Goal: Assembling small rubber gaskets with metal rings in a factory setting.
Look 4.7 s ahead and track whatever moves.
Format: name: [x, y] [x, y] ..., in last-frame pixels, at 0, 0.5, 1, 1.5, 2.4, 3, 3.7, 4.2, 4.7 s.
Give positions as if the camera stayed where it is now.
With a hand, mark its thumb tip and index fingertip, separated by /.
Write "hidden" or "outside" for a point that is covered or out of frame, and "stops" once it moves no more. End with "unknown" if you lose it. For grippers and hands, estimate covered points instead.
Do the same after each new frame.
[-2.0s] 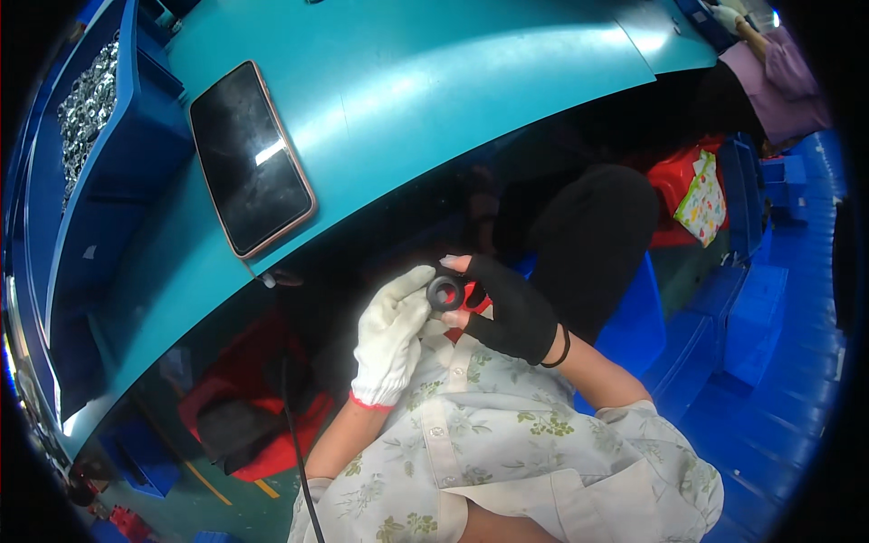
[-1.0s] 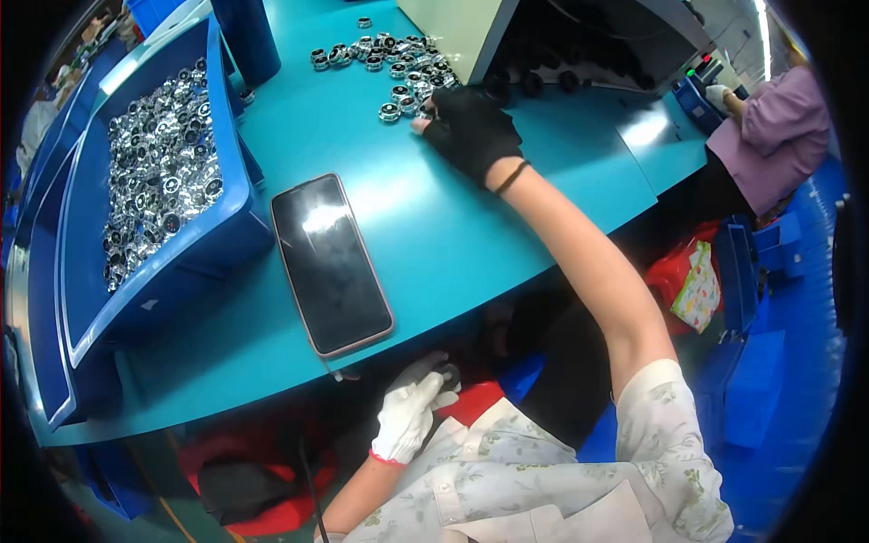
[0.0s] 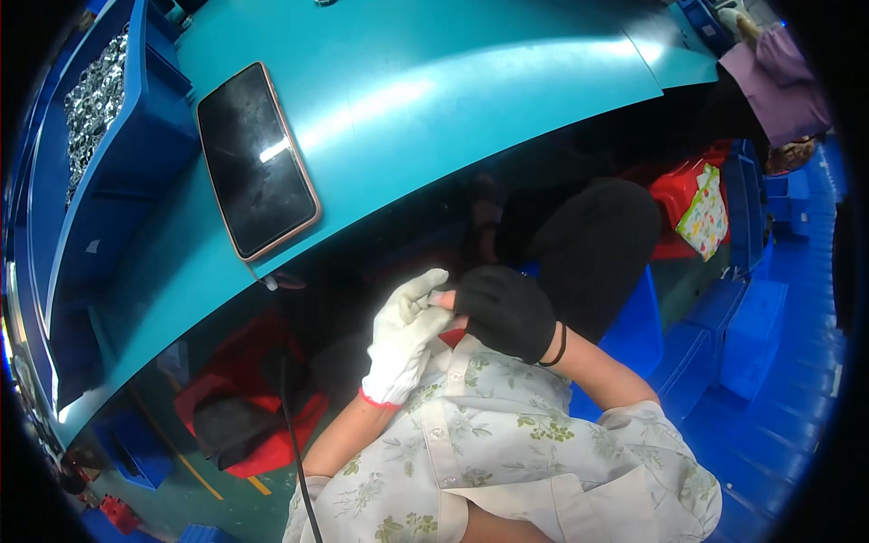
shiny metal ring: [430, 299] [432, 322] [432, 314] [432, 305] [438, 303] [435, 301] stops
left hand: [446, 310]/[444, 278] [436, 333]/[423, 301] [433, 320]/[425, 305] [435, 306]/[435, 296] [423, 295]/[431, 284] [432, 306]/[432, 284] [441, 310]/[436, 284] [432, 307]/[427, 282] [442, 312]/[434, 284]
right hand: [460, 316]/[445, 298] [446, 330]/[436, 314] [440, 331]/[432, 315] [435, 322]/[424, 300] [451, 316]/[437, 284] [441, 320]/[427, 290] [443, 319]/[444, 277] [437, 325]/[434, 292] [439, 323]/[432, 287]

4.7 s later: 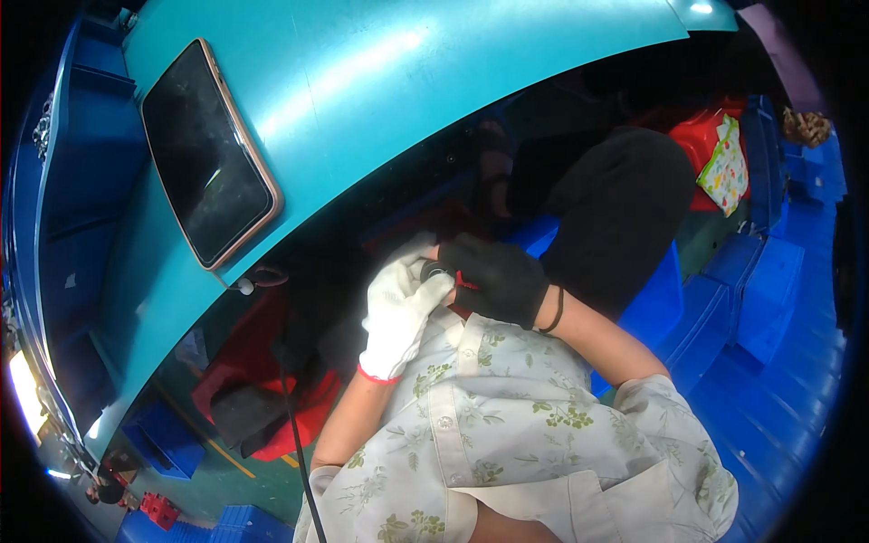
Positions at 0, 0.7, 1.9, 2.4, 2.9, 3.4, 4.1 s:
black rubber gasket: hidden hidden hidden outside outside [488, 226] [452, 264]
left hand: [452, 283]/[441, 250] [436, 282]/[430, 246] [418, 273]/[420, 245] [394, 248]/[386, 228] [417, 244]/[416, 219] [431, 255]/[434, 232] [439, 271]/[449, 241]
right hand: [449, 296]/[439, 257] [457, 281]/[443, 246] [457, 288]/[447, 239] [414, 261]/[406, 243] outside [521, 207]/[470, 207] [467, 295]/[459, 241]

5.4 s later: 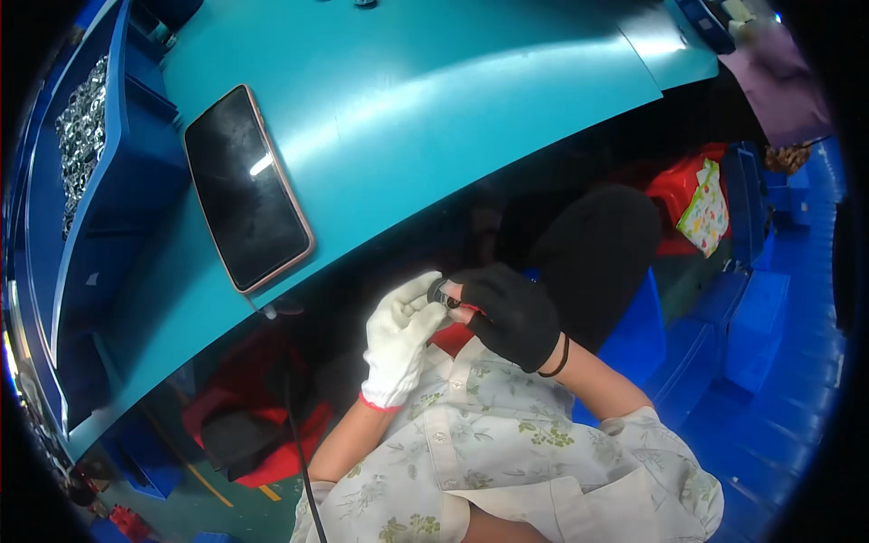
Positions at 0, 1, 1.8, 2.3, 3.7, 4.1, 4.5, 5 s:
black rubber gasket: [439, 292] hidden hidden hidden [433, 318] stops
shiny metal ring: [445, 297] hidden hidden hidden [446, 315] [445, 314] [443, 313] [435, 316]
left hand: [437, 308]/[435, 279] [429, 313]/[429, 299] [436, 301]/[431, 295] [434, 317]/[436, 310] [438, 330]/[429, 300] [442, 331]/[427, 297] [430, 321]/[424, 292] [440, 325]/[438, 297]
right hand: [463, 312]/[454, 287] [422, 312]/[424, 292] [429, 312]/[418, 287] [431, 337]/[425, 315] [442, 317]/[438, 305] [438, 319]/[437, 309] [444, 314]/[440, 311] [444, 343]/[437, 299]

